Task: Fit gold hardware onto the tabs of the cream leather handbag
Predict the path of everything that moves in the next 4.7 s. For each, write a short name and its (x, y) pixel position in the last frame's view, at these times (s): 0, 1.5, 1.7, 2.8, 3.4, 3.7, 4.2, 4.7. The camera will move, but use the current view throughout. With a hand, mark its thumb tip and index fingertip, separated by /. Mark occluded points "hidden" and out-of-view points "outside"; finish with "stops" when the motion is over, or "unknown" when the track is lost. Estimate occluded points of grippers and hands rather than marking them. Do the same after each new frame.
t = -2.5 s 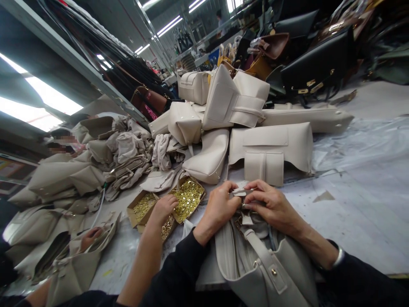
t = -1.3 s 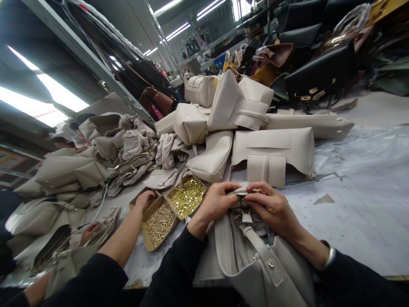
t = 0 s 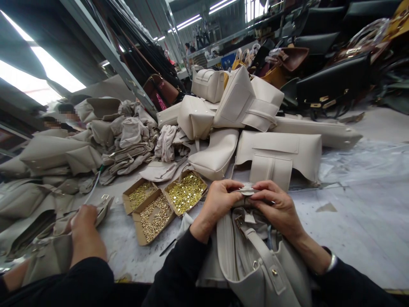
right hand: (253, 199)/(252, 201) (249, 200)/(257, 194) (248, 200)/(257, 195) (251, 200)/(244, 189) stops

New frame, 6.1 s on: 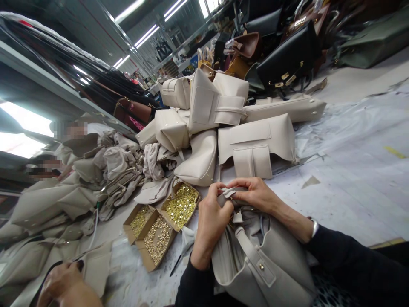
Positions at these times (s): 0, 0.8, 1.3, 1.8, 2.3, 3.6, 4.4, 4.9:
cream leather handbag: (256, 254) (256, 255) (253, 255) (254, 253) (255, 253) (247, 253) (244, 246) (252, 250)
left hand: (226, 202)/(226, 188) (232, 200)/(226, 192) (231, 200)/(226, 191) (230, 202)/(228, 192) (228, 198)/(230, 190) (227, 219)/(229, 217) (226, 218)/(228, 216) (226, 207)/(228, 198)
right hand: (230, 195)/(225, 191) (234, 199)/(235, 197) (236, 199)/(236, 195) (233, 195)/(237, 194) (234, 194)/(237, 193) (233, 212)/(228, 210) (230, 217)/(227, 210) (239, 202)/(230, 200)

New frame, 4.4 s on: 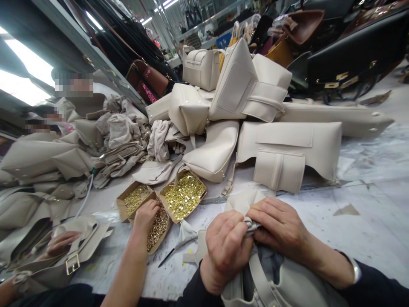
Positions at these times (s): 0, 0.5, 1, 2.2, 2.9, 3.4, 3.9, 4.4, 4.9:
cream leather handbag: (267, 275) (271, 277) (271, 278) (270, 269) (278, 277) (271, 275) (266, 274) (270, 277) (272, 280)
left hand: (242, 230)/(250, 231) (242, 214)/(248, 205) (247, 201)/(250, 198) (246, 191)/(236, 195) (249, 210)/(250, 205) (235, 202)/(248, 200) (227, 202)/(245, 202) (241, 209)/(248, 205) (238, 207)/(244, 208)
right hand: (249, 230)/(246, 221) (259, 213)/(249, 207) (250, 209)/(245, 206) (249, 204)/(247, 206) stops

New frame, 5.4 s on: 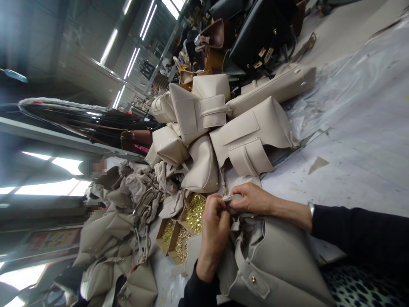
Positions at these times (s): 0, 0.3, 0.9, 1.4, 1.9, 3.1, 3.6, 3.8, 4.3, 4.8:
left hand: (222, 213)/(224, 211) (224, 212)/(222, 204) (224, 209)/(226, 197) (223, 206)/(227, 195) (223, 206)/(227, 196) (226, 205)/(230, 202) (231, 204)/(227, 192) (228, 203)/(229, 195) stops

